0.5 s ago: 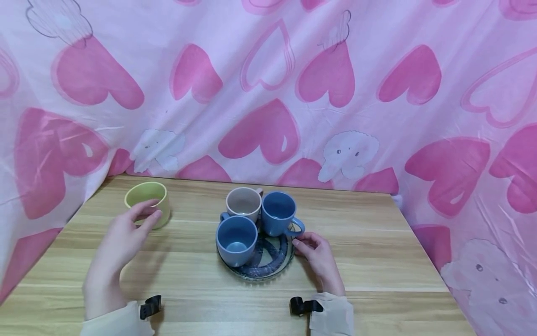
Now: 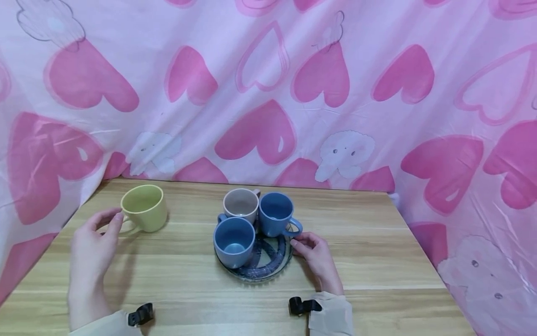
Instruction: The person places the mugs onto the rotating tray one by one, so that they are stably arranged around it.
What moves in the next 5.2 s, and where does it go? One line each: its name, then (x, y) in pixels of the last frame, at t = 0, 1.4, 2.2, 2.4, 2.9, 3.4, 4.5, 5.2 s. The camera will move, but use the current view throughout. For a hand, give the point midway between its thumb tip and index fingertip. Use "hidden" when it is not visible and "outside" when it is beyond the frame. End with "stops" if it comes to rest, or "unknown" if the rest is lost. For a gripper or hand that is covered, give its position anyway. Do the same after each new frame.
yellow-green mug: (145, 207) (145, 209) (145, 209) (145, 209) (145, 204) (147, 190) (183, 180) (249, 207)
left hand: (117, 212) (125, 229) (129, 228) (127, 227) (129, 222) (130, 209) (163, 201) (227, 225)

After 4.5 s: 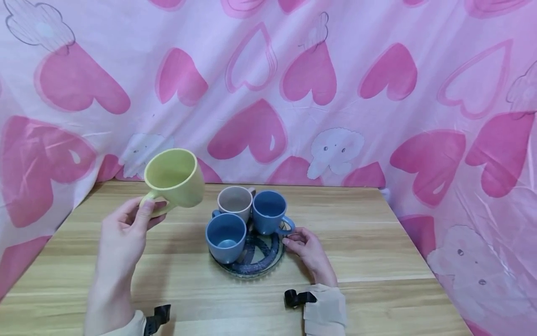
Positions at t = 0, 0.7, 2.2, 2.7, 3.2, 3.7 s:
yellow-green mug: (175, 178) (241, 203) (272, 236) (271, 240) (267, 243) (265, 243)
left hand: (155, 199) (219, 221) (257, 258) (253, 261) (250, 263) (247, 264)

